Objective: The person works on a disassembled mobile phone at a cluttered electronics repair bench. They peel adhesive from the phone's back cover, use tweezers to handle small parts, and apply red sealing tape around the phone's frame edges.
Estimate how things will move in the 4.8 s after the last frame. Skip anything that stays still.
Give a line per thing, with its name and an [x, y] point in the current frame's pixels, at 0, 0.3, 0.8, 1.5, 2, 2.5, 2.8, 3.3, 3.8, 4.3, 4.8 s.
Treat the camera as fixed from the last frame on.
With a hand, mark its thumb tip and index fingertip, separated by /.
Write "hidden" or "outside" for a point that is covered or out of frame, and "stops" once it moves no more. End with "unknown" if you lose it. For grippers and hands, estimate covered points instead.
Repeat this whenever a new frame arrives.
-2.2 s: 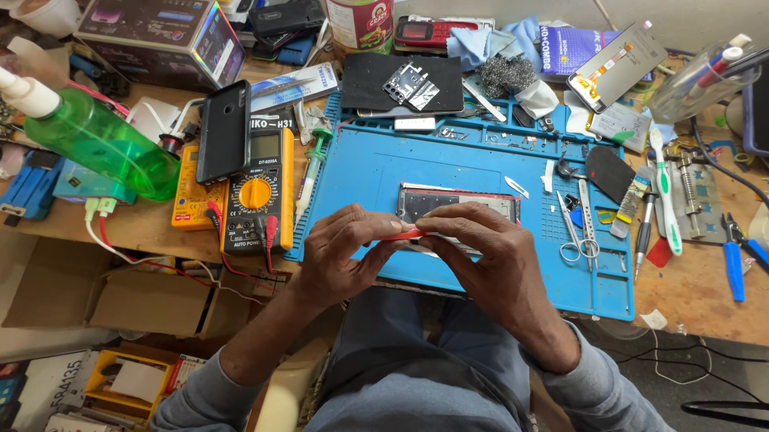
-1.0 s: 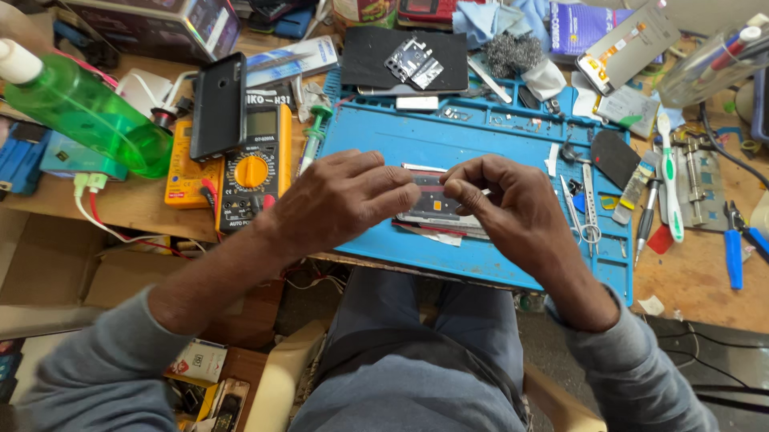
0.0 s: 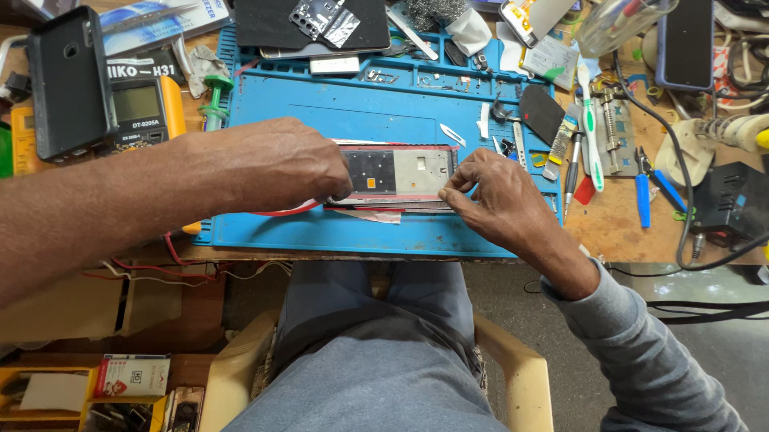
left hand: [320, 190]/[324, 195] [319, 192]/[306, 197] [324, 197]/[319, 203] [316, 192]/[318, 197] [316, 203]/[319, 205] [320, 200]/[324, 202] [321, 203]/[325, 206] [318, 202]/[328, 203] [316, 203]/[325, 203] [318, 203]/[321, 204] [314, 202]/[318, 200]

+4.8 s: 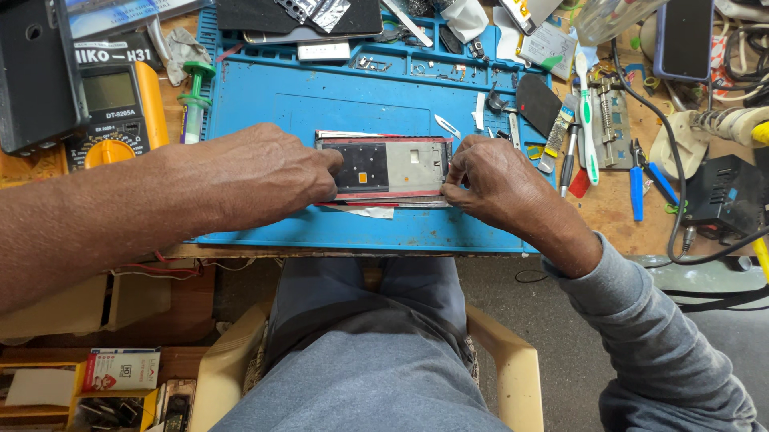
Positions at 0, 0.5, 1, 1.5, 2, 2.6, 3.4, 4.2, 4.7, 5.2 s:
small steel scissors: [464, 153] [464, 153] [464, 153] [464, 153] [464, 153] [464, 153] [479, 166] [344, 238] [342, 236] [341, 232]
left hand: [303, 195]/[307, 193] [302, 196]/[305, 195] [315, 193]/[311, 193] [314, 194]/[304, 189] [314, 196]/[318, 190] [302, 194]/[301, 193] [318, 179]/[326, 183] [329, 171]/[345, 186] [339, 177]/[353, 190] [338, 182]/[356, 192]
right hand: [450, 190]/[458, 190] [452, 186]/[463, 182] [451, 169]/[465, 162] [468, 171]/[449, 161] [397, 207]/[351, 191] [395, 207]/[368, 194] [508, 187]/[494, 158] [368, 266]/[383, 233] [362, 262]/[378, 233] [363, 259]/[376, 234]

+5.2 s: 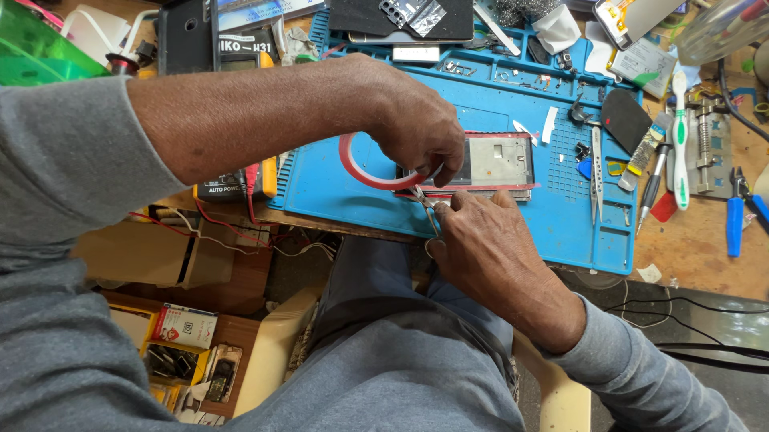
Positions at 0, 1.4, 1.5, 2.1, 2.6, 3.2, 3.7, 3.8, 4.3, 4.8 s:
red tape roll: [381, 160] [314, 150] [312, 160] [300, 205] [301, 214] [361, 184] [407, 161] [404, 160] hidden hidden
phone frame with red edges: [475, 162] [460, 164] [460, 164] [448, 162] [453, 129] [436, 143] stops
small steel scissors: [429, 214] [564, 209] [574, 209] stops
left hand: [423, 173]/[436, 185] [315, 124]/[327, 101] [295, 129]/[303, 105] [270, 182]/[276, 158] [269, 191]/[270, 168] [352, 181]/[350, 168] [389, 183]/[404, 168] [392, 184]/[410, 170] [391, 196]/[398, 190] [394, 180]/[399, 191]
right hand: [435, 248]/[449, 227] [524, 201]/[514, 180] [450, 216]/[440, 187] [444, 203]/[443, 123] [469, 146]/[409, 138] [421, 182]/[407, 162] [433, 169]/[429, 160] [437, 165]/[435, 161] [458, 191]/[462, 191] [468, 192]/[474, 196]

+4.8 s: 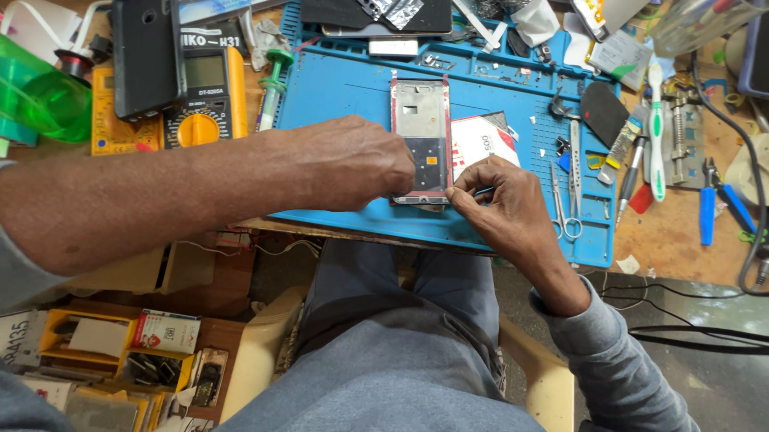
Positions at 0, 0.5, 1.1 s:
left hand: [376, 181]/[381, 192] [368, 179]/[378, 194] [360, 178]/[382, 195]

